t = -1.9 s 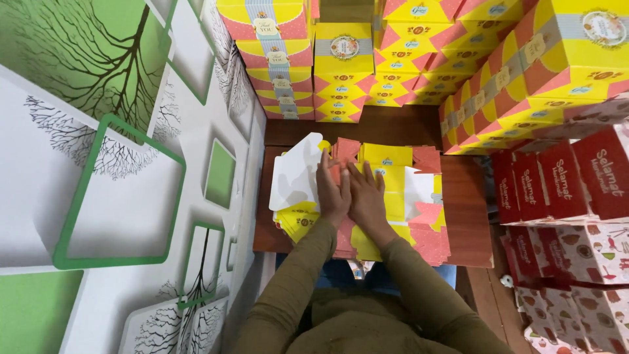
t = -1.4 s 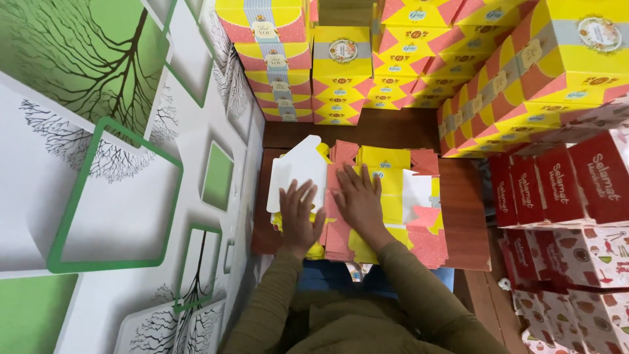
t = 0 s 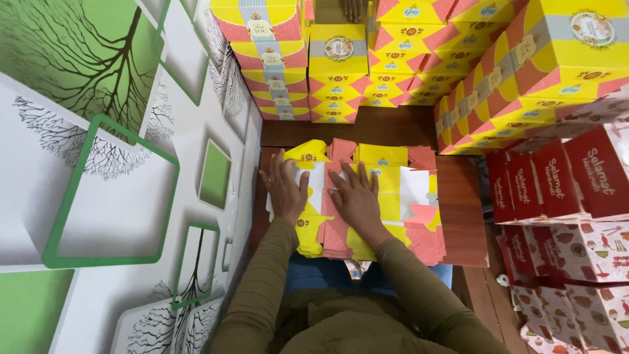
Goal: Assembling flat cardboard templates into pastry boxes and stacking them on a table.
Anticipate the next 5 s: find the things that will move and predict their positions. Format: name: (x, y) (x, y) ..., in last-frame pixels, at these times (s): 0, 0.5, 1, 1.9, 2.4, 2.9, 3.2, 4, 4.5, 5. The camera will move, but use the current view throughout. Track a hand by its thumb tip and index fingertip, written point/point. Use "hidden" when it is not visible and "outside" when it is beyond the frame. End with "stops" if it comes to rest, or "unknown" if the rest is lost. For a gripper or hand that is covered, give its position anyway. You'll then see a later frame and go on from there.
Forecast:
short stack of yellow pastry boxes: (337, 75) (337, 75) (337, 75) (337, 75) (337, 75) (343, 44) (341, 53) (340, 60) (376, 69) (410, 87)
right hand: (327, 190)/(328, 171) (327, 190)/(328, 172) (328, 191)/(328, 172) (327, 191)/(328, 173) (371, 148)/(381, 135) (364, 96)/(385, 78) (355, 102)/(366, 90) (358, 109)/(364, 106) (390, 118)/(393, 116) (421, 130)/(423, 129)

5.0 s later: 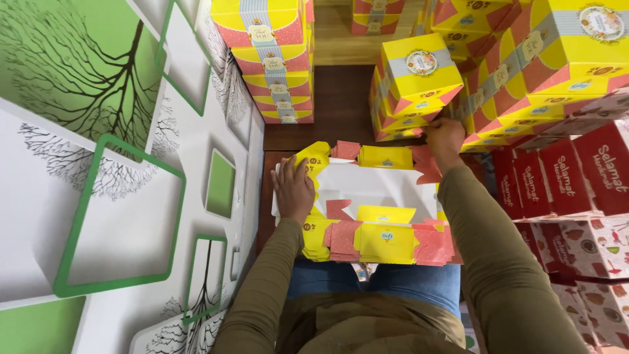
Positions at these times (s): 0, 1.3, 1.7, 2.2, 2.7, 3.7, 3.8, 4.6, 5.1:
short stack of yellow pastry boxes: (415, 88) (431, 85) (437, 87) (443, 81) (443, 85) stops
left hand: (306, 176)/(306, 160) (304, 176)/(306, 159) (305, 176)/(306, 160) (308, 176)/(306, 160) (305, 176)/(307, 159) (323, 188)/(326, 178) (326, 192)/(327, 179) (330, 194)/(313, 168) (317, 178)/(310, 164)
right hand: (425, 129)/(427, 128) (359, 94)/(393, 82) (365, 91)/(394, 78) (375, 56)/(411, 38) (371, 120)/(393, 98) (417, 209)/(433, 189) (414, 205)/(430, 184) (392, 205)/(400, 177) (391, 206)/(393, 181)

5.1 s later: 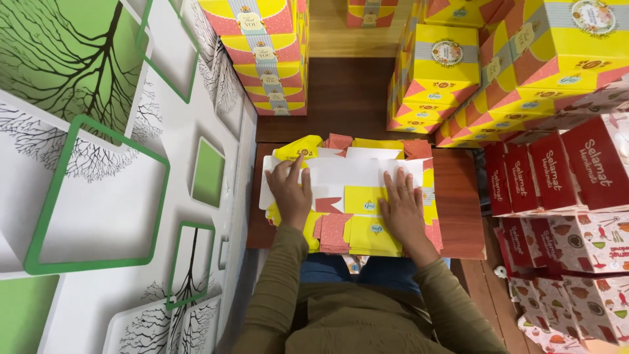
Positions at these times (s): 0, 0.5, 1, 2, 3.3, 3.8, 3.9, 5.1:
left hand: (307, 169)/(300, 155) (303, 180)/(295, 168) (313, 170)/(299, 157) (319, 173)/(320, 172) (324, 215)/(314, 188) (328, 204)/(305, 176) (331, 204)/(308, 176) (353, 195)/(350, 195)
right hand: (381, 199)/(384, 174) (368, 196)/(373, 171) (346, 191)/(357, 161) (354, 185)/(363, 173) (400, 172)/(431, 143) (402, 182)/(409, 168) (405, 182)/(411, 166) (401, 214)/(397, 211)

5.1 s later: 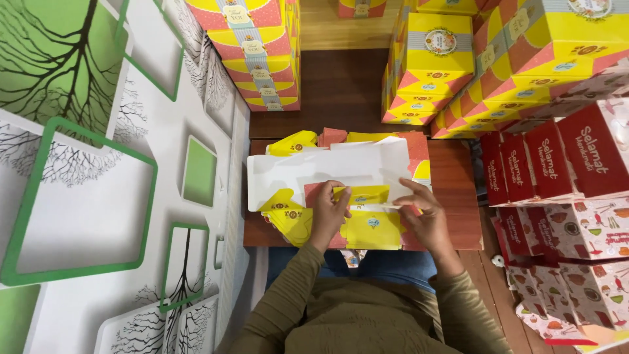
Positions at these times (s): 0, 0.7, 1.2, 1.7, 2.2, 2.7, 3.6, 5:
left hand: (349, 188)/(346, 188) (349, 190)/(351, 185) (351, 197)/(354, 194) (361, 206)/(355, 195) (345, 190)/(348, 182) (355, 164)/(348, 141) (345, 164)/(350, 155) (349, 169)/(342, 144)
right hand: (398, 206)/(394, 203) (383, 197)/(381, 191) (374, 201)/(370, 196) (378, 200)/(379, 181) (371, 151)/(364, 136) (380, 155)/(374, 155) (409, 158)/(415, 157) (371, 181)/(370, 179)

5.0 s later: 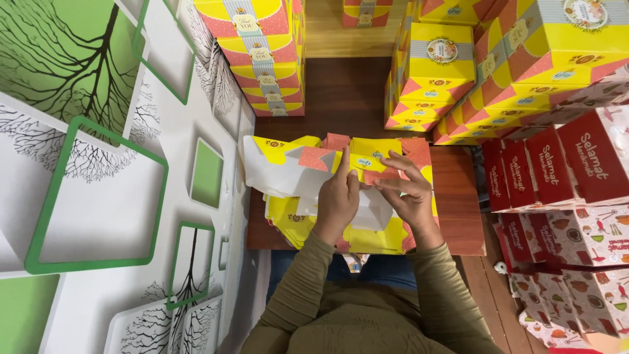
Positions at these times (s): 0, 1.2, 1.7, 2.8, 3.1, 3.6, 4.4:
yellow and pink cardboard box template: (334, 179) (321, 157) (341, 157) (361, 174) (360, 169) (362, 165) (362, 159)
left hand: (354, 172)/(347, 148) (359, 175)/(329, 150) (359, 191)/(358, 178) (332, 194)/(332, 184) (336, 194)/(339, 184) (345, 197)/(348, 182) (357, 205)/(362, 181)
right hand: (375, 184)/(375, 182) (361, 191)/(369, 191) (376, 192)/(368, 199) (379, 178)/(385, 163) (373, 185)/(376, 171) (369, 188)/(368, 180) (368, 197)/(362, 193)

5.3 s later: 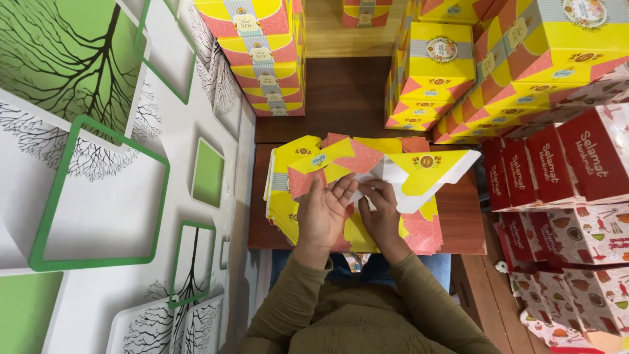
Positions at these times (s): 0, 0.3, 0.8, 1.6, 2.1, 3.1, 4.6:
yellow and pink cardboard box template: (371, 172) (364, 174) (361, 174) (358, 174) (361, 174) (380, 183) (348, 198)
left hand: (311, 175)/(332, 178) (320, 174)/(335, 179) (325, 178)/(334, 170) (339, 184)/(334, 167) (348, 180)/(353, 186) (354, 193)/(361, 177) (331, 223)/(299, 169)
right hand: (365, 196)/(358, 185) (353, 199)/(357, 191) (389, 188)/(374, 191) (368, 191)/(369, 196) (366, 191)/(367, 198) (363, 194)/(372, 199) (378, 193)/(372, 181)

